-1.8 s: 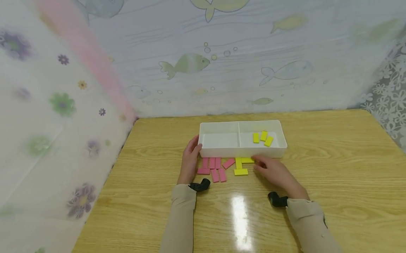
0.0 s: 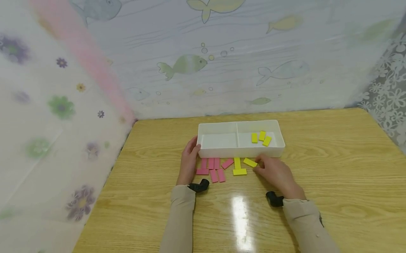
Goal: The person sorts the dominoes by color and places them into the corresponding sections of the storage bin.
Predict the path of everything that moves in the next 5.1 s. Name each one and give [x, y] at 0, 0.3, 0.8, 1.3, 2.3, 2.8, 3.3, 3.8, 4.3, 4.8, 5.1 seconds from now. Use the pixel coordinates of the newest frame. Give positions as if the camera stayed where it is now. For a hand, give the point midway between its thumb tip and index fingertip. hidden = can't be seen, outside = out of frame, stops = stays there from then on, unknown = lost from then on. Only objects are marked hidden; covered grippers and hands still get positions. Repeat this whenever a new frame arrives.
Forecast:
yellow domino: [251, 162] [252, 163] [253, 166] [251, 167] [252, 167] [252, 166] [254, 164] [253, 162] [251, 158] [252, 155] [253, 152]
right hand: [254, 166] [255, 166] [257, 168] [255, 168] [253, 167] [256, 167] [253, 164] [253, 163] [253, 162] [254, 157] [255, 154]

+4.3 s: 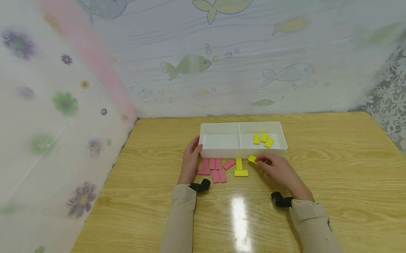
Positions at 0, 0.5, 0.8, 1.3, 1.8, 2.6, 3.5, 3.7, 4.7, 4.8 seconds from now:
yellow domino: [253, 160] [255, 156] [255, 153] [258, 147] [260, 143] [261, 141] [251, 147] stops
right hand: [254, 163] [256, 159] [257, 155] [261, 148] [262, 146] [261, 146] [262, 147] [262, 146] [247, 162] [247, 163]

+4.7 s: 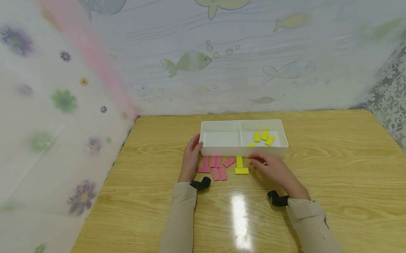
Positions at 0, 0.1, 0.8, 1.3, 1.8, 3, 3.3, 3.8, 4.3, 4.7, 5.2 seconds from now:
yellow domino: [242, 171] [242, 171] [242, 171] [242, 171] [241, 171] [242, 174] [243, 172] [243, 169] [244, 165] [247, 158] [248, 156]
right hand: [248, 160] [247, 161] [246, 167] [243, 171] [244, 172] [244, 174] [244, 174] [244, 169] [245, 164] [249, 157] [250, 156]

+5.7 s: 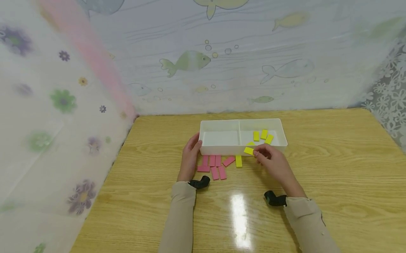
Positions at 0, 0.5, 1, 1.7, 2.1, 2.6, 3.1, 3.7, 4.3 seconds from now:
yellow domino: [249, 151] [252, 147] [260, 142] [263, 141] [263, 141] [264, 141] [266, 140] [265, 140] [258, 143]
right hand: [251, 152] [254, 149] [261, 146] [263, 144] stops

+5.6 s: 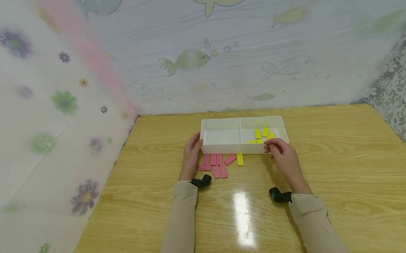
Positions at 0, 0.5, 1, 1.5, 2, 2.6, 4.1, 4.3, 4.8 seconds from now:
yellow domino: [240, 160] [240, 160] [240, 160] [240, 160] [240, 160] [242, 159] [246, 165] [248, 162] [249, 160]
right hand: [265, 144] [258, 150] [251, 153] [245, 157] [239, 164] [240, 167] [242, 166] [241, 164] [243, 160]

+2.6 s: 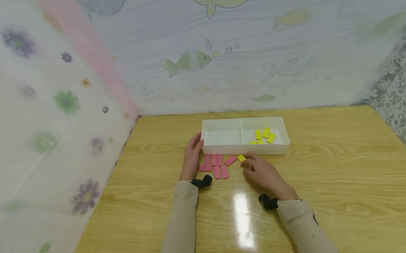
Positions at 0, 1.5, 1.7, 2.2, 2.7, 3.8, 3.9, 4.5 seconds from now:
yellow domino: [243, 160] [247, 165] [248, 163] [250, 161] [250, 157] [252, 149] [252, 148] [257, 142]
right hand: [241, 168] [242, 167] [242, 164] [244, 161] [246, 155] [247, 152] [248, 152] [253, 147]

